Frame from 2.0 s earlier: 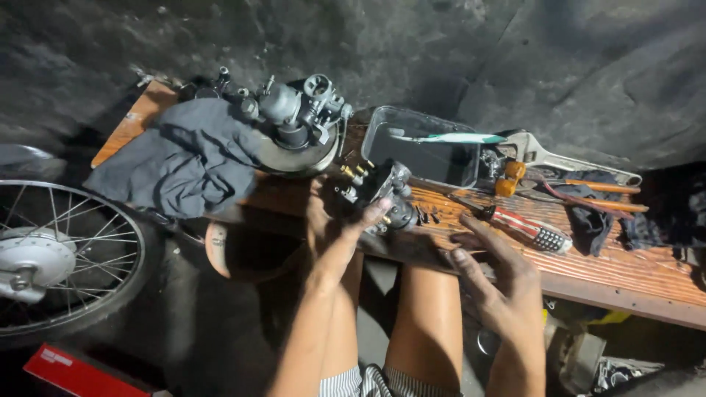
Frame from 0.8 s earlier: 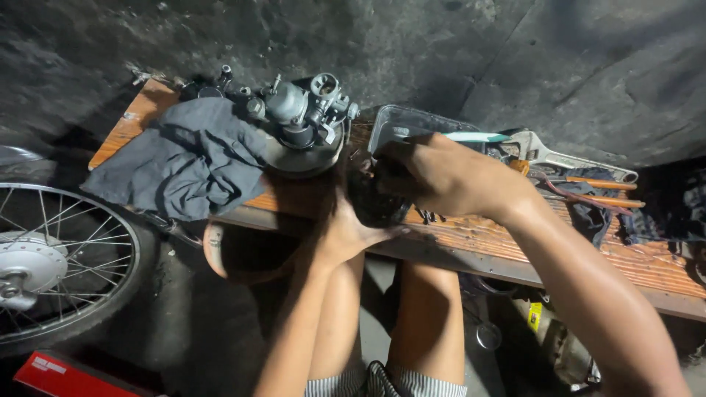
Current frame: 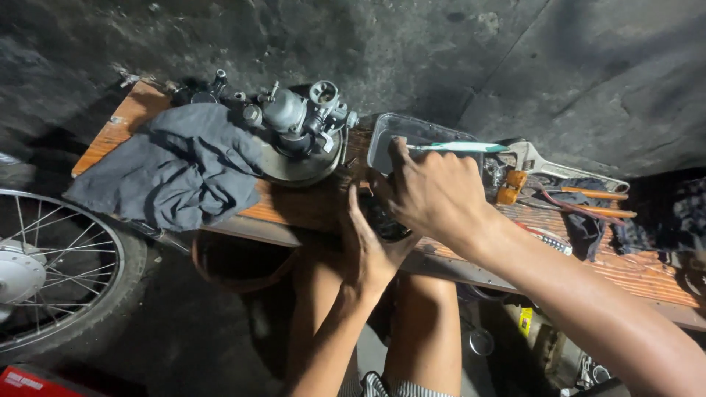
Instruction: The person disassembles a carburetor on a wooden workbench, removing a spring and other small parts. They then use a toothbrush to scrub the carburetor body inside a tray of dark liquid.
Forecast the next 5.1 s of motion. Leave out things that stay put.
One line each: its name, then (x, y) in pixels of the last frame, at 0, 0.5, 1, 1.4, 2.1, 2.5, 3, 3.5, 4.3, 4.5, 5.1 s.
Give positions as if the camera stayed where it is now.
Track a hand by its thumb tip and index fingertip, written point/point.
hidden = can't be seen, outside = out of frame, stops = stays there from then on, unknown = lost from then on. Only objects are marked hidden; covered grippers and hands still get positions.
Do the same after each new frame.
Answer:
dark metal carburetor body: (384, 217) (382, 216) (390, 216) (393, 219) (408, 224) (400, 212) (400, 214) (402, 218) stops
black carburetor top cap: hidden hidden hidden hidden hidden (464, 137) (484, 164) (634, 149) (622, 163) (577, 163) (521, 181)
long coil spring: hidden hidden hidden hidden hidden (419, 174) (440, 182) (560, 147) (554, 180) (558, 199) (560, 239)
left hand: (422, 230)/(358, 182) (427, 225)/(360, 185) (422, 234)/(376, 198) (432, 240)/(396, 198) (435, 246)/(399, 178) (420, 239)/(386, 170) (424, 246)/(385, 170) (429, 248)/(384, 173) stops
right hand: (388, 186)/(401, 141) (393, 183)/(405, 150) (385, 194)/(386, 171) (382, 197)/(386, 185) (418, 219)/(421, 203) (463, 148)/(475, 138) (469, 177)/(474, 160) (603, 155)/(614, 154) (603, 155)/(608, 167) (567, 164)/(568, 159) (533, 192)/(527, 163)

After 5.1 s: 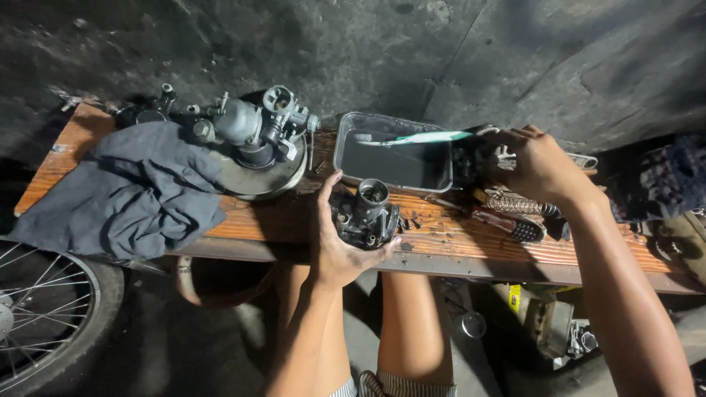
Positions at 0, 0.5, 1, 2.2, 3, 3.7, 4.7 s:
dark metal carburetor body: (365, 216) (365, 216) (363, 218) (354, 226) (375, 232) (398, 209) (406, 187)
black carburetor top cap: (481, 161) (465, 167) stops
flag-pattern screwdriver: (499, 222) (502, 221) (562, 193) (547, 172) stops
left hand: (396, 243)/(340, 174) (394, 242)/(338, 176) (395, 244)/(337, 176) (386, 246)/(317, 189) (398, 254)/(367, 208) (361, 168)/(450, 158) (365, 235)/(466, 109)
right hand: (495, 169)/(486, 141) (501, 231)/(498, 212) (562, 183)/(583, 177) (515, 219)/(508, 192) (412, 267)/(415, 235) (384, 222)/(389, 208) (421, 196)/(407, 193)

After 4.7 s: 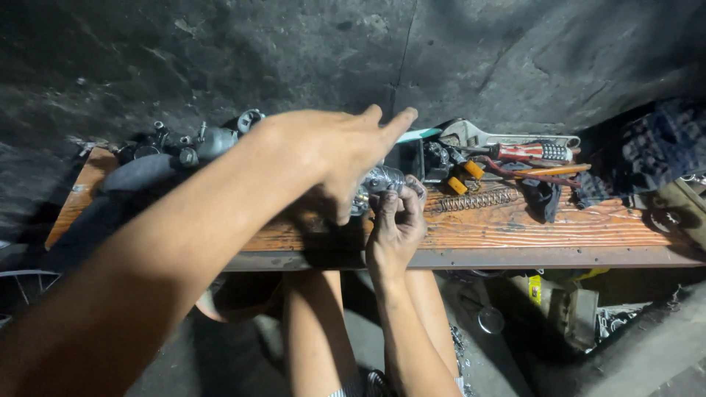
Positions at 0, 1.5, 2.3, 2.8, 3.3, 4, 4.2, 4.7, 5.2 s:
dark metal carburetor body: (375, 185) (384, 160) (384, 155) (368, 155) (360, 154) (356, 152) (356, 151) (362, 152) (362, 147)
left hand: (333, 233)/(411, 106) (360, 207)/(389, 59) (407, 194)/(391, 173) (392, 188)/(369, 168) (373, 174)/(357, 179) (372, 171)/(353, 175) (371, 169)/(351, 169) (382, 184)/(353, 186) (349, 185)/(341, 178)
right hand: (390, 192)/(377, 191) (401, 193)/(400, 177) (400, 192)/(400, 178) (413, 184)/(407, 176) (392, 190)/(387, 194) (391, 197)/(387, 196) (385, 200)/(381, 196) (410, 182)/(407, 176) (395, 179)/(393, 168)

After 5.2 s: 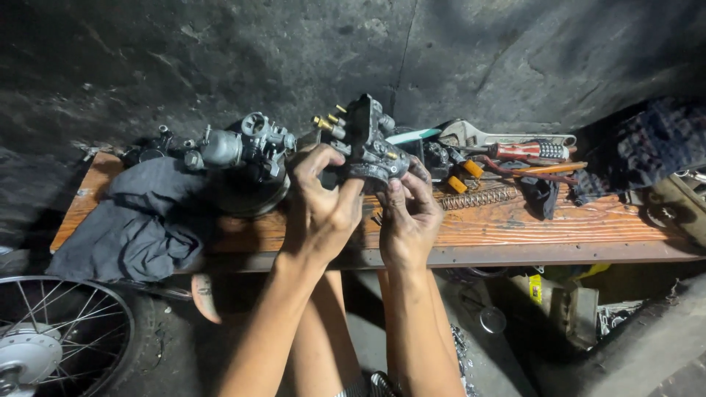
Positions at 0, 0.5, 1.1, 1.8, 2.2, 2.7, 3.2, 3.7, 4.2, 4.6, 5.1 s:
dark metal carburetor body: (366, 143) (364, 147) (293, 120) (327, 173) (329, 177) (333, 181) (321, 200) (337, 202) (339, 208) (331, 209) (330, 202)
long coil spring: (477, 197) (477, 197) (477, 197) (477, 197) (477, 197) (491, 254) (481, 240) (480, 196) (472, 174) (450, 159) (450, 159)
brass throttle slide with needle: hidden hidden (460, 183) (465, 141) (474, 148) (480, 143) (467, 149) stops
left hand: (353, 181)/(346, 173) (351, 166)/(353, 174) (329, 147)/(292, 154) (345, 190)/(316, 191) (348, 196)/(319, 199) (352, 199)/(321, 200) (337, 217)/(308, 216) (355, 226)/(326, 220) (357, 229)/(331, 224) (348, 225)/(327, 220) (327, 214)/(321, 203)
right hand: (398, 175)/(396, 165) (397, 186)/(397, 183) (467, 201)/(469, 195) (481, 136)/(486, 139) (478, 150)/(488, 150) (495, 126)/(500, 127) (467, 250)/(478, 230) (498, 219)/(503, 201) (504, 188)/(498, 166) (460, 201)/(465, 184) (344, 215)/(339, 178)

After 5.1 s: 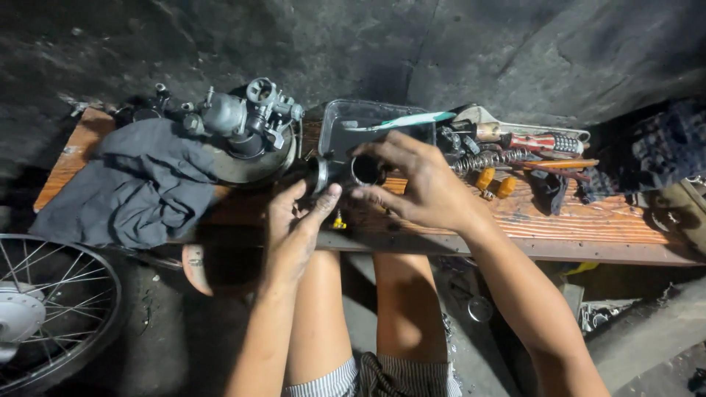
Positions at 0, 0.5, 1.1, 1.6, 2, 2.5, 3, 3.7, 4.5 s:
dark metal carburetor body: (342, 179) (374, 143) (387, 107) (375, 107) (369, 122) (369, 120) (365, 117) (373, 116) (369, 123)
green and white toothbrush: (402, 121) (402, 121) (402, 121) (402, 121) (414, 108) (440, 87) (441, 87) (426, 95) (422, 110)
left hand: (337, 192)/(330, 180) (344, 194)/(322, 149) (370, 110)/(352, 77) (373, 94)/(368, 71) (379, 120)/(368, 92) (377, 113)/(362, 86) (369, 111)/(353, 79) (363, 93)/(366, 77) (363, 94)/(366, 80)
right hand: (359, 194)/(356, 154) (368, 116)/(380, 97) (380, 79)/(377, 50) (428, 72)/(431, 63) (415, 122)/(421, 111) (465, 89)/(463, 76) (474, 103)/(472, 89) (441, 113)/(443, 96) (438, 121)/(430, 97)

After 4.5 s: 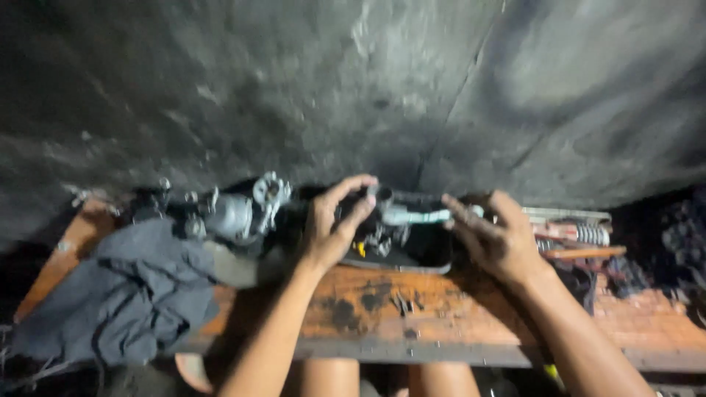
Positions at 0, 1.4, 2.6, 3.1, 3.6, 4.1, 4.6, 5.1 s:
green and white toothbrush: (436, 216) (429, 216) (422, 221) (431, 222) stops

